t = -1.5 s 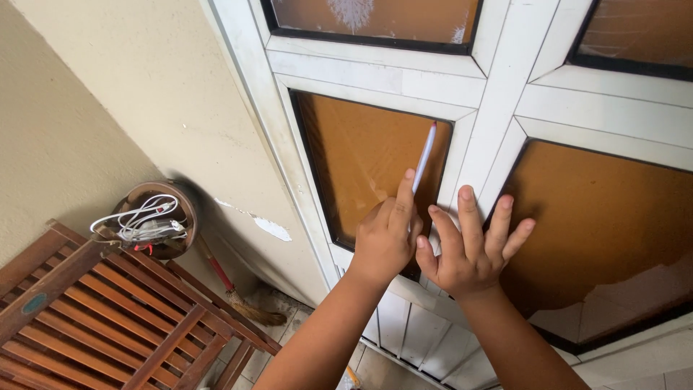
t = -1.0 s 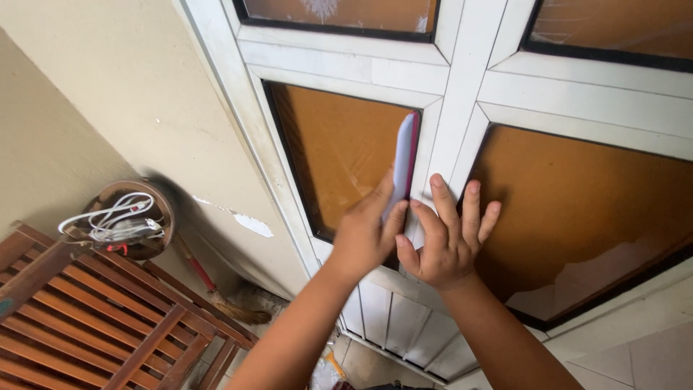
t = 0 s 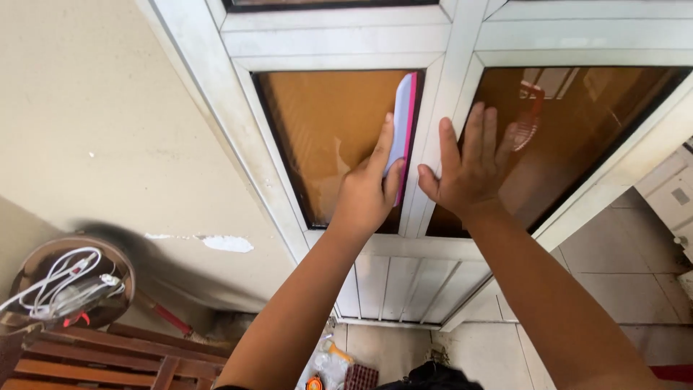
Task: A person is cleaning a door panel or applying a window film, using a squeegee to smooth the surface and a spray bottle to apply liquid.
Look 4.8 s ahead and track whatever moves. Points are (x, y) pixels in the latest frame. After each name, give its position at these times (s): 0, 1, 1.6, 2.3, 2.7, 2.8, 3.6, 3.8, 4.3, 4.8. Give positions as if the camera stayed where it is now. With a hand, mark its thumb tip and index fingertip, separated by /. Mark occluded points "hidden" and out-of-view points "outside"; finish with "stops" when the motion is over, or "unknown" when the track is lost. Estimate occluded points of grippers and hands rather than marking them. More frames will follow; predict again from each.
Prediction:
lavender squeegee with pink blade: (402, 141) (403, 137) (346, 149) (293, 151) (280, 149) (291, 150) (410, 144) (409, 144) (306, 142) (281, 145)
left hand: (401, 165)/(391, 120) (399, 161)/(391, 115) (349, 167)/(335, 125) (297, 165)/(273, 127) (287, 170)/(264, 132) (298, 173)/(281, 135) (407, 173)/(406, 130) (403, 170)/(402, 127) (313, 165)/(294, 124) (285, 166)/(263, 127)

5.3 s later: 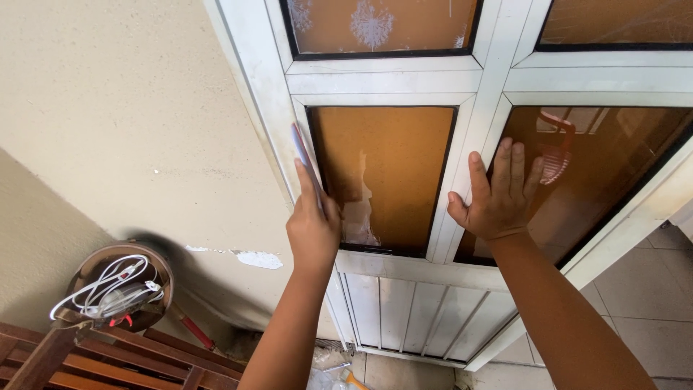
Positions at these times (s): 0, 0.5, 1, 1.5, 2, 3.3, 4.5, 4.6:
lavender squeegee with pink blade: (311, 173) (417, 187) (432, 183) (360, 183) (323, 181) (426, 210) (341, 209) (335, 208)
left hand: (321, 199)/(304, 164) (417, 211)/(412, 177) (432, 205)/(427, 169) (368, 203)/(354, 171) (327, 200)/(308, 169) (427, 234)/(419, 201) (351, 225)/(328, 196) (343, 225)/(322, 195)

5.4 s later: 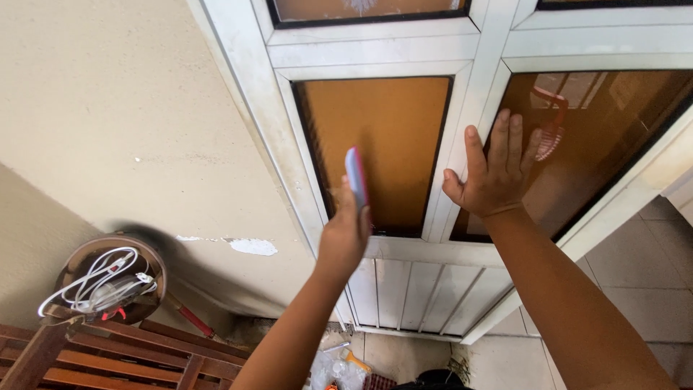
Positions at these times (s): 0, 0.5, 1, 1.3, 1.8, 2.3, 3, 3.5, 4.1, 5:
lavender squeegee with pink blade: (358, 191) (422, 185) (394, 186) (350, 187) (326, 185) (319, 185) (418, 180) (401, 184) (319, 185) (340, 230)
left hand: (369, 210)/(347, 177) (423, 209)/(416, 176) (400, 211)/(384, 178) (360, 209)/(338, 176) (334, 209)/(314, 177) (327, 209)/(308, 178) (418, 206)/(409, 169) (402, 210)/(393, 179) (330, 208)/(308, 177) (350, 264)/(351, 249)
right hand: (443, 172)/(465, 125) (443, 171)/(464, 126) (444, 172)/(465, 126) (444, 173)/(465, 126) (444, 171)/(465, 125) (443, 171)/(465, 125) (441, 169)/(461, 125) (442, 171)/(461, 126) (441, 171)/(461, 125) (353, 282)/(352, 247)

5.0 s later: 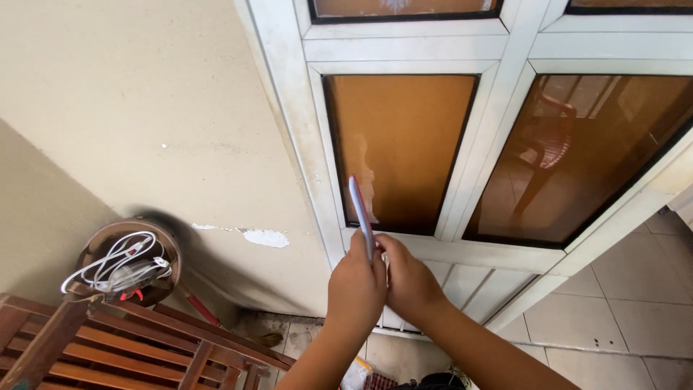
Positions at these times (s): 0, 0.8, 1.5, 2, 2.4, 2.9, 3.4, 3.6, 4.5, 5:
lavender squeegee with pink blade: (363, 220) (351, 154) (338, 139) (369, 137) (420, 140) (451, 142) (368, 187) (344, 184) (398, 186) (439, 189)
left hand: (373, 253)/(374, 239) (294, 132)/(249, 103) (310, 130)/(276, 118) (309, 129)/(275, 119) (310, 129)/(275, 118) (310, 129)/(275, 118) (319, 173)/(285, 162) (317, 185)/(291, 172) stops
right hand: (374, 270)/(374, 237) (351, 166)/(360, 177) (339, 149)/(352, 163) (368, 152)/(383, 170) (422, 147)/(435, 182) (449, 147)/(464, 189) (365, 195)/(380, 217) (345, 196)/(360, 213) (392, 196)/(411, 218) (431, 200)/(451, 223)

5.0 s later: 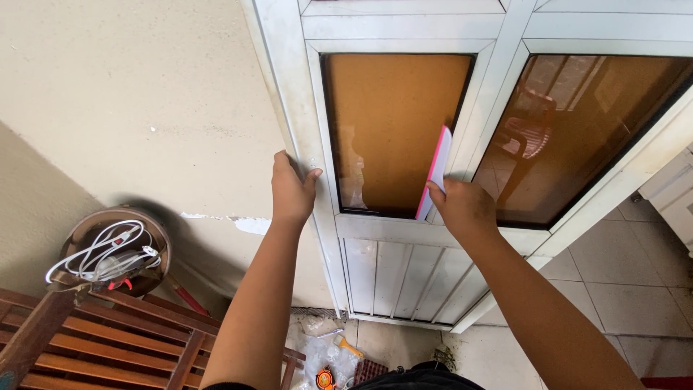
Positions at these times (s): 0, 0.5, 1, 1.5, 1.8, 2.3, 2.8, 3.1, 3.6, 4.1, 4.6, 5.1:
lavender squeegee with pink blade: (436, 173) (412, 177) (347, 172) (345, 169) (346, 173) (392, 175) (434, 176) (438, 176) (360, 166) (378, 170) (434, 174) (382, 135)
left hand: (315, 170)/(289, 159) (315, 171)/(288, 159) (314, 172)/(289, 160) (314, 173)/(288, 161) (314, 173)/(287, 160) (314, 173)/(288, 160) (315, 171)/(289, 159) (315, 170)/(289, 158) (314, 172)/(288, 160) (314, 171)/(288, 160) (315, 172)/(289, 159) (309, 128)/(275, 116)
right hand: (429, 184)/(448, 206) (405, 190)/(421, 210) (345, 183)/(360, 197) (341, 184)/(355, 191) (343, 187)/(355, 194) (387, 188)/(397, 201) (428, 190)/(443, 204) (432, 190)/(446, 203) (354, 183)/(366, 192) (368, 189)/(387, 197) (428, 189)/(439, 205) (377, 155)/(389, 168)

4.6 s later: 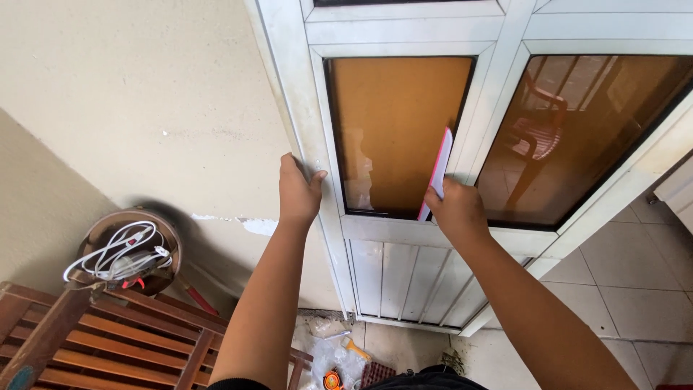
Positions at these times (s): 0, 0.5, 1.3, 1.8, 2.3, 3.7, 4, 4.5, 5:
lavender squeegee with pink blade: (439, 174) (385, 137) (340, 128) (363, 125) (442, 131) (361, 127) (415, 126) (453, 129) (461, 218)
left hand: (320, 173)/(295, 161) (314, 130)/(281, 120) (306, 123)/(281, 116) (306, 122)/(280, 117) (306, 123)/(282, 118) (306, 121)/(282, 117) (306, 121)/(280, 117) (308, 122)/(283, 117) (309, 177)/(285, 159)
right hand: (433, 190)/(444, 205) (380, 157)/(393, 169) (344, 144)/(352, 149) (367, 140)/(373, 142) (439, 150)/(435, 164) (355, 140)/(365, 157) (419, 134)/(419, 162) (454, 133)/(451, 167) (451, 230)/(473, 256)

